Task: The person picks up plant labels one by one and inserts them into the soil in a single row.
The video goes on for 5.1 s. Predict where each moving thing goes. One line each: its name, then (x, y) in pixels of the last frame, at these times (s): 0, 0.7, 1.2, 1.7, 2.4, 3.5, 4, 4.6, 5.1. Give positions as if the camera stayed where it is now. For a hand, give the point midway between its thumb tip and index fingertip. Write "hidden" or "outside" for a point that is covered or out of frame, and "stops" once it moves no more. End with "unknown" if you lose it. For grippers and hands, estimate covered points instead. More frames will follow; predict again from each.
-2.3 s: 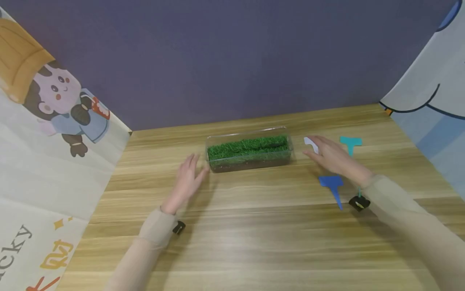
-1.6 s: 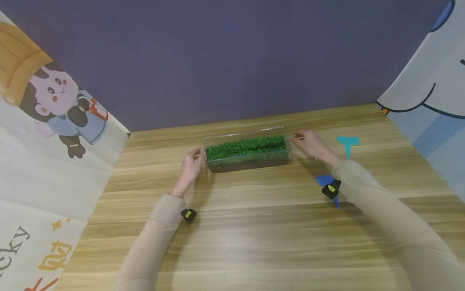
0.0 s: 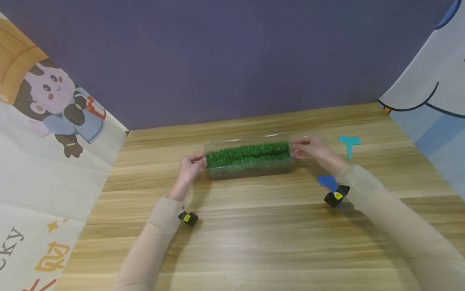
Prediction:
clear planter with artificial grass: (249, 158) (250, 166) (251, 166) (252, 171) stops
white plant label: (308, 133) (308, 133) (308, 133) (308, 133) (308, 133) (308, 133) (308, 133) (300, 126) (300, 127)
left hand: (205, 157) (206, 167) (206, 168) (206, 172) (206, 173) (206, 173) (208, 170) (205, 173) (205, 173)
right hand: (297, 144) (300, 153) (300, 153) (302, 158) (302, 157) (307, 134) (306, 123) (305, 127) (306, 130)

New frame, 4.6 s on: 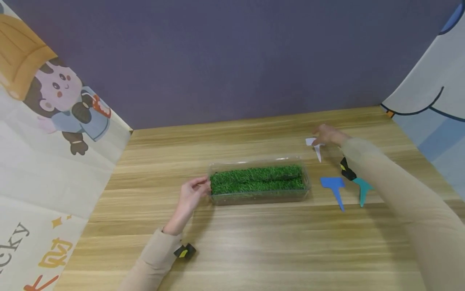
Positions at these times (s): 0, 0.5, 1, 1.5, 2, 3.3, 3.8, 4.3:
white plant label: (315, 143) (315, 143) (317, 144) (318, 144) hidden (303, 131) (291, 122) (273, 126)

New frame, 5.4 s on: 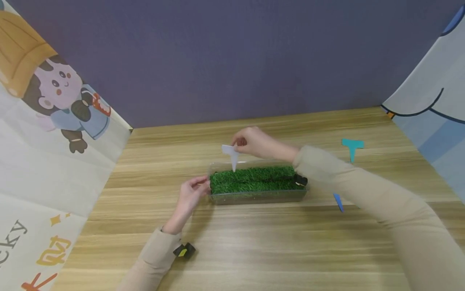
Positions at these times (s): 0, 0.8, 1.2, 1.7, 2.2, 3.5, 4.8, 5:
white plant label: (233, 153) (219, 164) (217, 168) (217, 171) (218, 174) stops
right hand: (235, 149) (220, 161) (219, 165) (219, 170) (220, 172) (221, 175) (233, 171) (239, 169)

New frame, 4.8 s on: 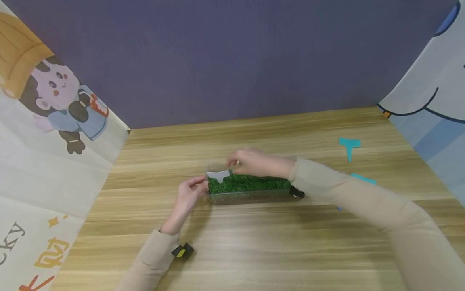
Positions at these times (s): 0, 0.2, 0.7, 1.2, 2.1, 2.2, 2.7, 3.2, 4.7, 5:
blue plant label: (339, 209) (339, 209) (339, 209) (339, 209) (339, 209) (339, 209) (339, 209) (339, 209) (331, 183) (331, 182)
right hand: (232, 171) (238, 169) (253, 167) (275, 162) (317, 165) (319, 166) (325, 173) (328, 180) (330, 185) (331, 186)

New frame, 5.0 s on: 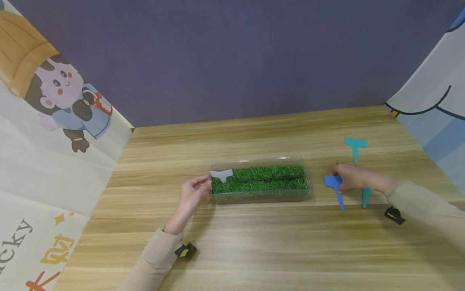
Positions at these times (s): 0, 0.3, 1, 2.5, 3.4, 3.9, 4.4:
blue plant label: (336, 184) (337, 183) (338, 181) (336, 168) (329, 158) (320, 154) (304, 154)
right hand: (337, 186) (338, 188) (339, 180) (337, 160) (333, 152) (323, 150) (307, 150)

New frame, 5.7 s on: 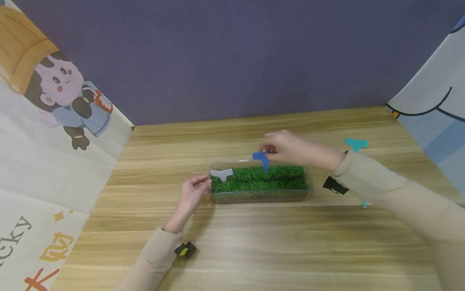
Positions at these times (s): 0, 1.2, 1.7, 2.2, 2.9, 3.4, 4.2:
blue plant label: (264, 158) (245, 165) (245, 167) (245, 168) stops
right hand: (263, 157) (245, 164) (245, 166) stops

